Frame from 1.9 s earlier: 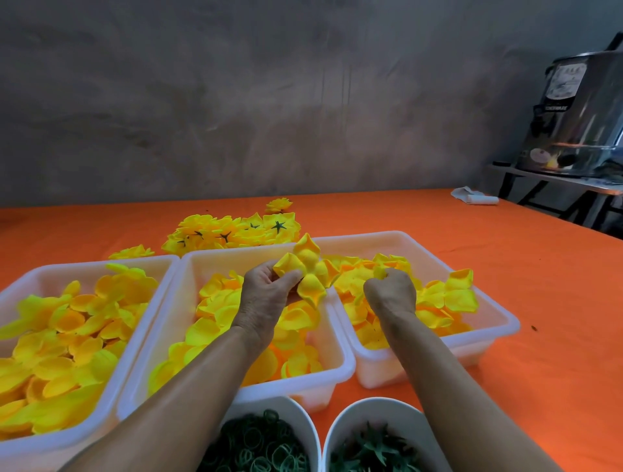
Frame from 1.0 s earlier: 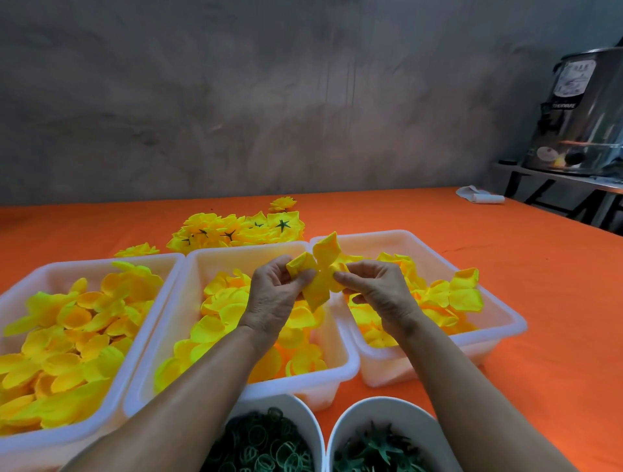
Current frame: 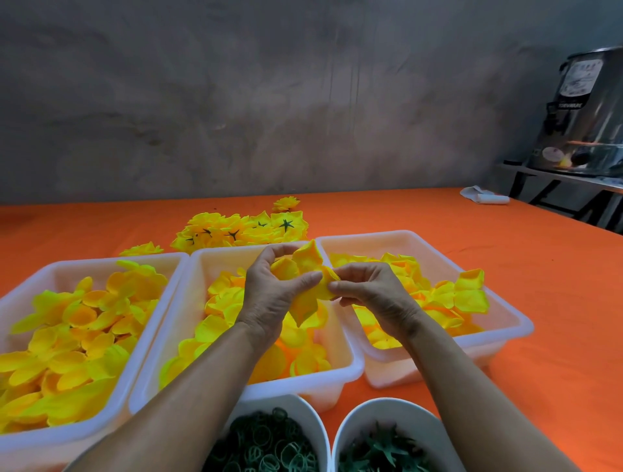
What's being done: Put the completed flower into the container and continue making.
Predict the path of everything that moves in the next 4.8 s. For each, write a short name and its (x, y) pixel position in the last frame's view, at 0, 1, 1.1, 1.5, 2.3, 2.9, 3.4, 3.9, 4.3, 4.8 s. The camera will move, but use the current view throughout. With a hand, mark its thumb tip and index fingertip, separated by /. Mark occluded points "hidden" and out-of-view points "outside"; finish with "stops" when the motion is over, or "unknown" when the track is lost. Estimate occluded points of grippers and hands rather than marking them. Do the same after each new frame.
yellow pointed four-petal piece: (305, 279) (324, 279) (324, 280) (319, 277) (326, 276) (308, 273) (308, 265) (319, 268) (330, 285) (340, 290)
yellow pointed four-petal piece: hidden hidden hidden hidden hidden (343, 267) (382, 268) hidden hidden hidden
left hand: (324, 275)/(302, 247) (331, 279)/(323, 271) (325, 278)/(318, 282) (324, 276)/(322, 262) (318, 257)/(332, 268) (300, 274)/(303, 274) (300, 266)/(298, 264) (309, 266)/(306, 265) (324, 279)/(321, 277) (333, 279)/(333, 273)
right hand: (326, 289)/(322, 281) (334, 270)/(343, 278) (334, 270)/(334, 277) (332, 274)/(322, 275) (338, 263)/(322, 270) (342, 270)/(353, 272) (389, 247)/(399, 255) (384, 283)/(382, 267) (335, 268)/(328, 268) (331, 281)/(334, 276)

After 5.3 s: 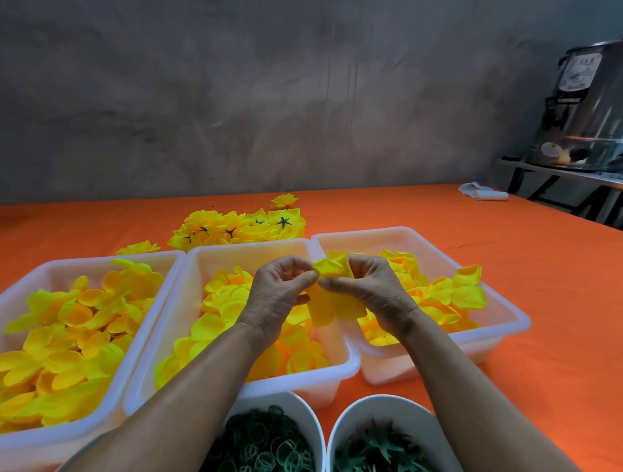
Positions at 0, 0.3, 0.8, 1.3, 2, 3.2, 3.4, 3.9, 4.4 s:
yellow pointed four-petal piece: (333, 286) (333, 288) (323, 281) (321, 288) (326, 273) (354, 281) hidden hidden hidden
yellow pointed four-petal piece: hidden (346, 292) (375, 273) hidden hidden hidden hidden hidden hidden
left hand: (317, 272)/(316, 271) (324, 277)/(318, 273) (316, 271)/(309, 270) (321, 275)/(315, 273) (332, 276)/(320, 269) (307, 265)/(310, 270) (297, 258)/(300, 264) (262, 248)/(263, 254) (150, 363)/(149, 371)
right hand: (319, 283)/(324, 281) (340, 254)/(329, 272) (403, 252)/(393, 274) (423, 274)/(437, 259) (334, 265)/(339, 268) (376, 285)/(364, 277) (370, 291)/(360, 285) (368, 305)/(360, 314) (305, 300)/(298, 295)

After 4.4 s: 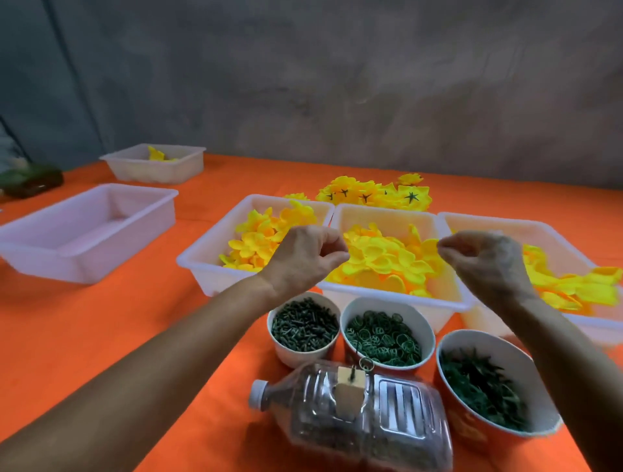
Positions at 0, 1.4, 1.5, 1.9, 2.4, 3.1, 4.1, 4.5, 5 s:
small green plastic stem: hidden hidden (312, 299) (329, 289) (357, 281) (399, 314) (361, 324) (354, 328) (353, 329)
left hand: (344, 255)/(344, 259) (296, 316)/(298, 303) (304, 313)/(306, 299) (332, 294)/(331, 293) (357, 297)/(362, 293) (376, 381)/(360, 338) (373, 336)/(363, 332) (372, 339)/(354, 331) (372, 338)/(353, 333)
right hand: (441, 248)/(436, 244) (318, 312)/(315, 309) (318, 306)/(314, 299) (334, 294)/(332, 289) (361, 282)/(356, 279) (409, 326)/(406, 314) (367, 331)/(362, 309) (363, 335)/(356, 314) (365, 336)/(359, 315)

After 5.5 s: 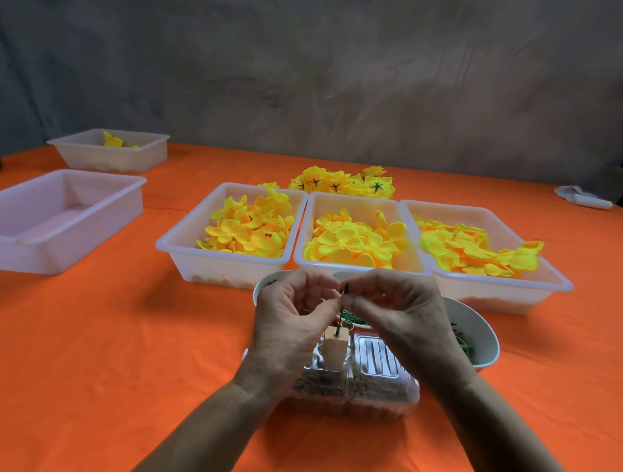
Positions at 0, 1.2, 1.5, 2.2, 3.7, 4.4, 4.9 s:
small green plastic stem: (345, 293) (341, 317) (340, 319) (340, 321) stops
yellow rounded four-petal piece: hidden hidden hidden hidden (345, 244) (357, 241) (361, 246)
left hand: (344, 298)/(343, 289) (341, 319)/(341, 322) (341, 319)/(340, 320) (276, 236)/(275, 237) (330, 227)/(329, 217) (350, 250)/(349, 227) (353, 251)/(351, 222)
right hand: (337, 297)/(335, 291) (339, 326)/(337, 321) (337, 324)/(339, 325) (337, 330)/(341, 331) (342, 240)/(336, 238) (363, 249)/(359, 236) (369, 254)/(357, 247)

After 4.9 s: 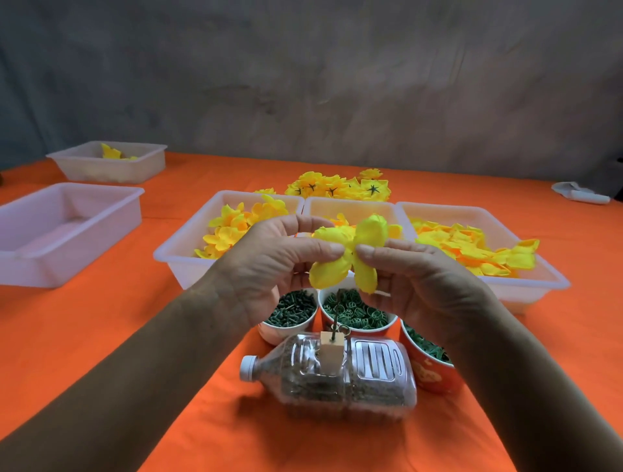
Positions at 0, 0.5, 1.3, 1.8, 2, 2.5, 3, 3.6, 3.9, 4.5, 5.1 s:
yellow rounded four-petal piece: (350, 251) (350, 256) (347, 277) (340, 284) (339, 277) (338, 282) (339, 284) (339, 289) stops
left hand: (342, 257)/(341, 228) (346, 257)/(342, 234) (347, 305)/(350, 291) (337, 294)/(340, 283) (312, 269)/(327, 270) (341, 284)/(344, 279) (339, 279)/(338, 278) (340, 284)/(339, 284) (342, 288)/(342, 283) (340, 300)/(340, 297) (336, 298)/(340, 291)
right hand: (358, 259)/(347, 253) (355, 262)/(348, 256) (345, 272)/(348, 274) (335, 284)/(337, 285) (334, 275)/(339, 278) (332, 280)/(339, 281) (333, 281)/(333, 284) (335, 283)/(333, 291) (335, 284)/(335, 290) (334, 289)/(337, 292) (338, 289)/(340, 291)

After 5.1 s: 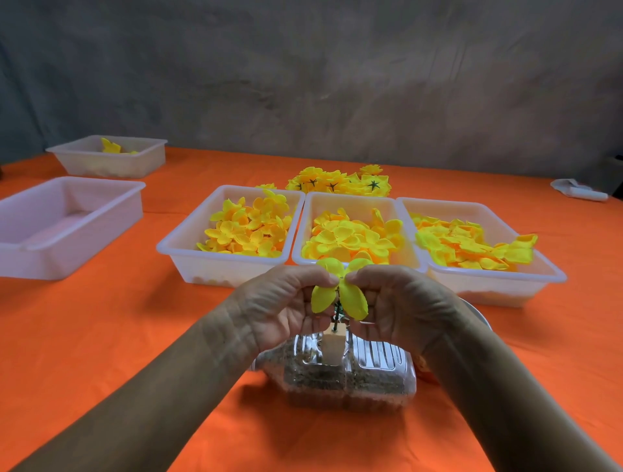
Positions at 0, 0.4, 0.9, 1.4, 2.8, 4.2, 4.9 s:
yellow rounded four-petal piece: (342, 284) (338, 291) (337, 308) (337, 314) (340, 325) stops
left hand: (339, 288)/(342, 282) (340, 288)/(341, 289) (335, 300)/(336, 303) (335, 312)/(340, 315) (350, 319)/(341, 314) stops
right hand: (340, 280)/(342, 281) (337, 290)/(336, 294) (335, 309)/(336, 313) (334, 317)/(336, 319) (340, 322)/(347, 305) (357, 290)/(352, 290) (370, 271)/(364, 276)

